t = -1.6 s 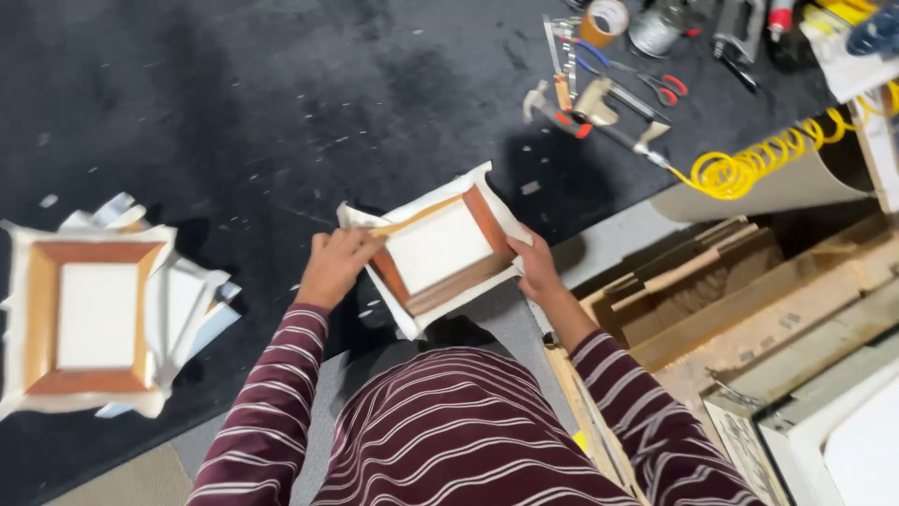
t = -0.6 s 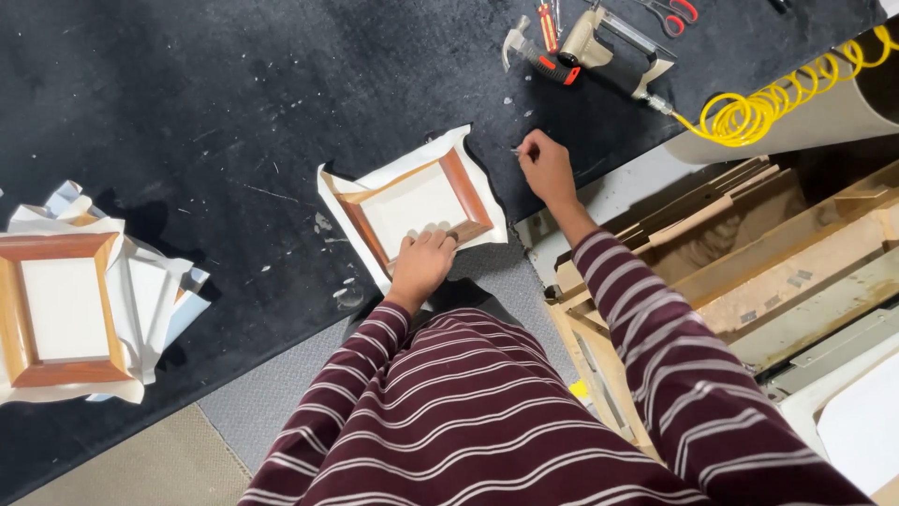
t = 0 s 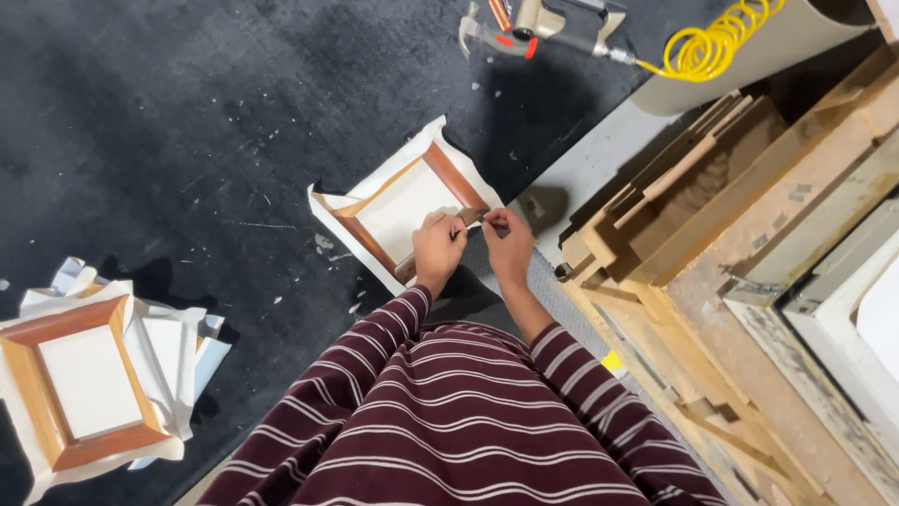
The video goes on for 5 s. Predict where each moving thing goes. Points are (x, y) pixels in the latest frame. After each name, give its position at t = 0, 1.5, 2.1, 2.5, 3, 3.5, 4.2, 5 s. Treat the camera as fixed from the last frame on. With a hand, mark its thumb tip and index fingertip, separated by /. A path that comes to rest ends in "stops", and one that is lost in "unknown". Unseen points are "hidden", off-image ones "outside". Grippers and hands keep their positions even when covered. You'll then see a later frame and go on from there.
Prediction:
small wooden frame with white canvas: (406, 211) (407, 208) (410, 205) (410, 202) (410, 200) (409, 173) (413, 169) (403, 188)
small razor blade: (479, 222) (471, 223) (470, 227) (459, 239) (429, 267) (417, 259) (416, 250) (460, 264)
long white canvas strip: hidden hidden hidden (457, 234) (440, 245) (443, 208) (409, 187) (427, 215)
left hand: (465, 230)/(458, 235) (467, 226)/(464, 231) (466, 229)/(467, 230) (464, 225)/(466, 223) (461, 217)/(462, 216) (458, 181)/(460, 180) (404, 149)/(408, 152) (417, 252)/(409, 245)
right hand: (486, 225)/(485, 218) (475, 227)/(475, 223) (467, 234)/(473, 231) (457, 241)/(463, 235) (428, 269)/(431, 261) (418, 263)/(418, 258) (416, 256)/(417, 249) (460, 267)/(462, 262)

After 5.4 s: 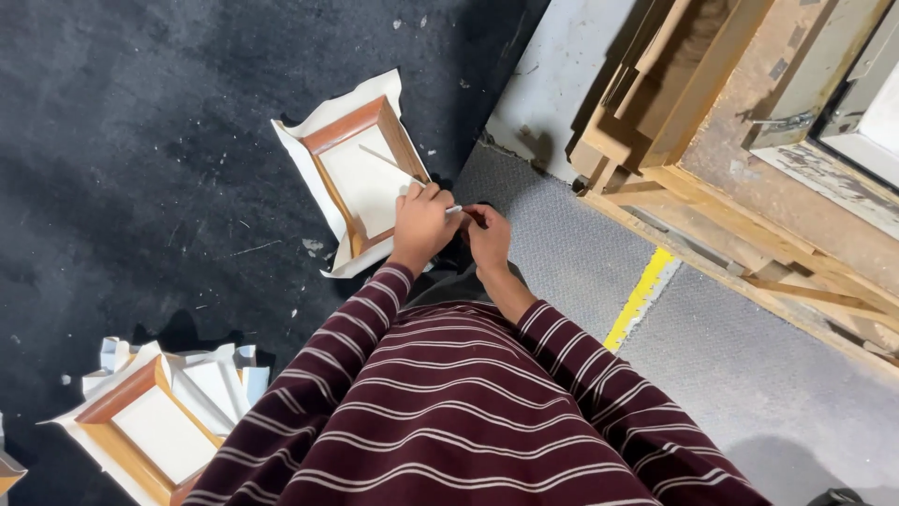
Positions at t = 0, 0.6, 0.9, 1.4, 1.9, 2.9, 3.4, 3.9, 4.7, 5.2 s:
small wooden frame with white canvas: (364, 174) (365, 176) (365, 177) (374, 157) (380, 138) (361, 177) (354, 188) (349, 190) stops
small razor blade: (464, 211) (458, 219) (448, 221) (432, 224) (427, 226) (449, 202) (452, 200) (450, 205) (445, 212) (443, 221)
long white canvas strip: (393, 164) (406, 170) (405, 172) (451, 180) (450, 147) (392, 139) (411, 141) (420, 135) (416, 128) (417, 123)
left hand: (459, 215)/(447, 210) (456, 214)/(447, 217) (454, 212)/(447, 215) (461, 165)/(461, 167) (461, 114)/(451, 121) (392, 233)/(385, 206) (442, 177)/(431, 181) (441, 164)/(425, 179) (435, 154)/(418, 171) (431, 153)/(436, 161)
right hand: (461, 216)/(461, 209) (453, 224)/(457, 220) (444, 229)/(449, 227) (431, 220)/(433, 218) (428, 223)/(428, 226) (453, 207)/(448, 196) (446, 206)/(445, 198) (452, 213)/(445, 206) (444, 216)/(441, 213) (442, 222)/(440, 216)

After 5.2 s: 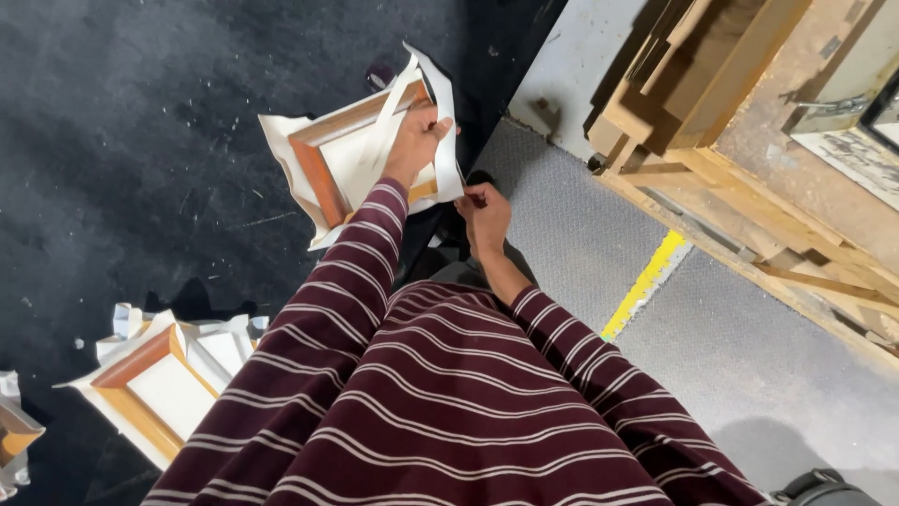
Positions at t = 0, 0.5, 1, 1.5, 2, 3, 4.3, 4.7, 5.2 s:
small wooden frame with white canvas: (362, 157) (357, 156) (378, 158) (394, 183) (395, 183) (396, 186) (378, 162) (374, 161) (380, 166)
small razor blade: (462, 194) hidden hidden hidden hidden (455, 170) (448, 217) (444, 219) (458, 218)
long white canvas strip: (440, 87) (406, 67) (434, 52) (406, 47) (406, 47) (420, 35) (429, 46) (435, 55) (435, 67)
left hand: (454, 121)/(459, 129) (423, 94)/(414, 116) (415, 122)/(427, 106) (448, 140)/(435, 132) (462, 154)/(443, 138) (452, 136)/(449, 135) (417, 91)/(422, 93) stops
right hand: (461, 195)/(459, 189) (422, 206)/(424, 208) (440, 192)/(442, 193) (457, 162)/(455, 156) (456, 161)/(460, 160) (455, 169)/(455, 163) (447, 217)/(446, 216) (443, 218)/(443, 218) (457, 220)/(458, 216)

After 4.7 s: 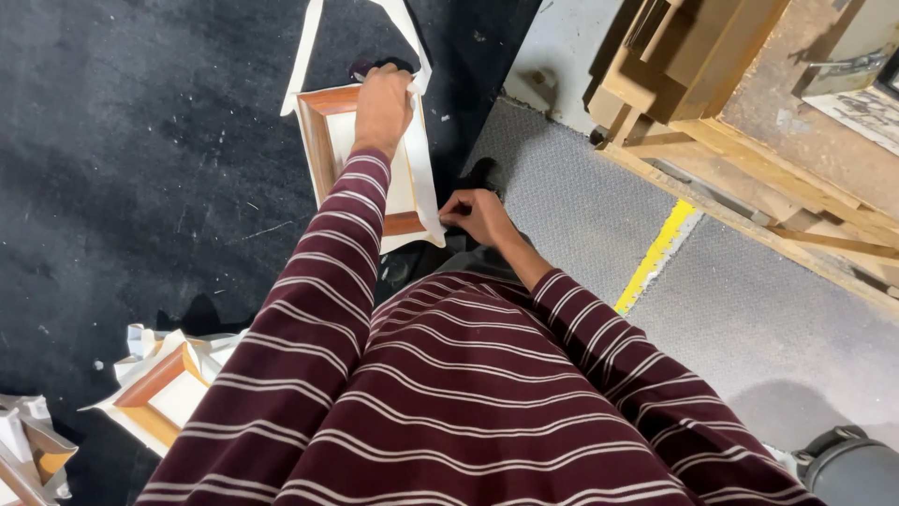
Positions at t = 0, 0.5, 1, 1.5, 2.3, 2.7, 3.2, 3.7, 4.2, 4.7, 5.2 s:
small wooden frame with white canvas: (365, 164) (372, 169) (380, 174) (371, 169) (372, 169) (371, 167) (390, 186) (378, 182) (380, 180) (378, 178) (374, 176)
small razor blade: (441, 218) (456, 216) (462, 208) (455, 201) (457, 206) (456, 208) (475, 147) (469, 155) (464, 162) (454, 174) (445, 212)
long white canvas strip: (417, 49) (418, 62) (409, 73) (406, 72) (426, 63) (427, 62) (345, 76) (361, 72) (353, 79) (349, 81) (346, 78)
left hand: (404, 91)/(408, 87) (401, 91)/(404, 86) (384, 96)/(388, 94) (388, 83)/(389, 75) (404, 78)/(410, 70) (408, 75)/(407, 66) (333, 74)/(307, 71) (472, 142)/(468, 139) (460, 135)/(451, 137) stops
right hand: (439, 217)/(439, 217) (454, 217)/(455, 214) (463, 213)/(462, 209) (456, 205)/(451, 202) (460, 210)/(457, 206) (459, 214)/(457, 207) (478, 155)/(472, 147) (467, 147)/(466, 142) (472, 160)/(465, 155) (463, 178)/(458, 176) (449, 213)/(449, 213)

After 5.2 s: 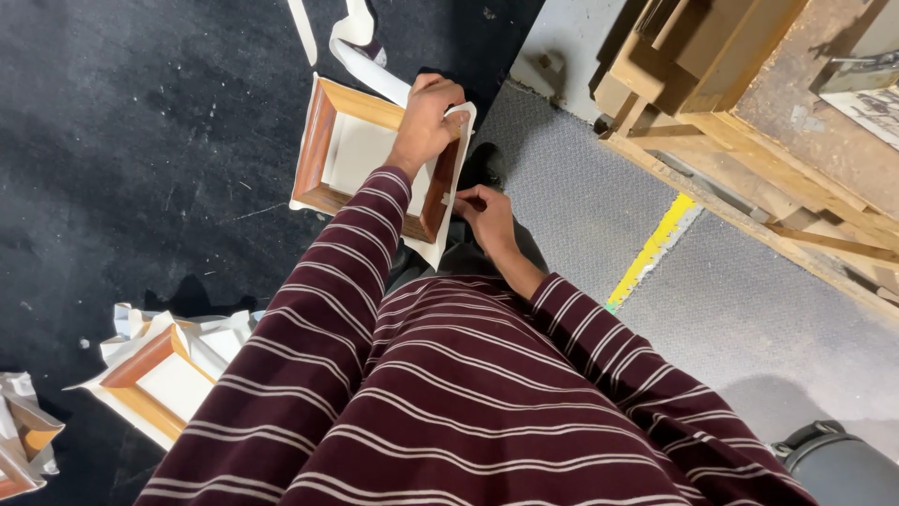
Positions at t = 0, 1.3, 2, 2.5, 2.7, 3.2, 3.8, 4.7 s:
small wooden frame with white canvas: (375, 159) (375, 150) (363, 158) (377, 172) (366, 173) stops
small razor blade: (448, 200) (462, 207) (455, 200) (466, 138) stops
long white canvas strip: (348, 53) (335, 58) (331, 44) (256, 86) (268, 98) stops
left hand: (463, 113)/(458, 114) (443, 56)/(425, 67) (372, 57)/(373, 57) (320, 92)/(295, 71) (450, 132)/(430, 122) (466, 140)/(455, 139) (459, 134)/(444, 142) (460, 134)/(444, 144)
right hand: (452, 201)/(452, 201) (461, 206)/(459, 205) (457, 203)/(453, 199) (473, 146)/(461, 138) (461, 135)/(458, 127) (467, 137)/(461, 132) (466, 141)/(466, 132) (468, 144)/(471, 138)

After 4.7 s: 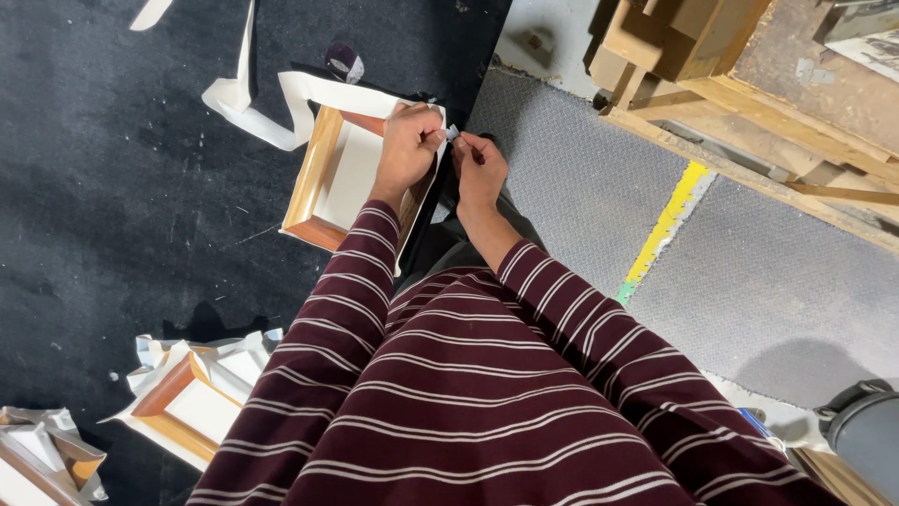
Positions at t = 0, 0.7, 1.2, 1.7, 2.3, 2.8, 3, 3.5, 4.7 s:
small wooden frame with white canvas: (358, 181) (357, 180) (359, 182) (361, 182) (361, 182) (363, 180) (362, 180) (365, 178) (331, 212)
small razor blade: (452, 134) (442, 172) (461, 136) (455, 136) (451, 133) (448, 133) (449, 136) (442, 165) outside
long white canvas strip: (253, 122) (252, 123) (256, 124) (256, 126) (256, 126) (257, 124) (258, 124) (259, 122) (173, 226)
left hand: (447, 129)/(432, 142) (445, 126)/(438, 135) (442, 129)/(434, 135) (442, 131)/(434, 137) (444, 132)/(436, 139) (432, 131)/(419, 138) (432, 131)/(418, 139) (436, 129)/(416, 135) (81, 500)/(56, 495)
right hand: (457, 139)/(458, 133) (451, 173)/(451, 160) (463, 141)/(465, 130) (455, 145)/(457, 132) (453, 138)/(453, 130) (451, 139)/(446, 136) (449, 139)/(447, 133) (444, 162)/(444, 161) outside

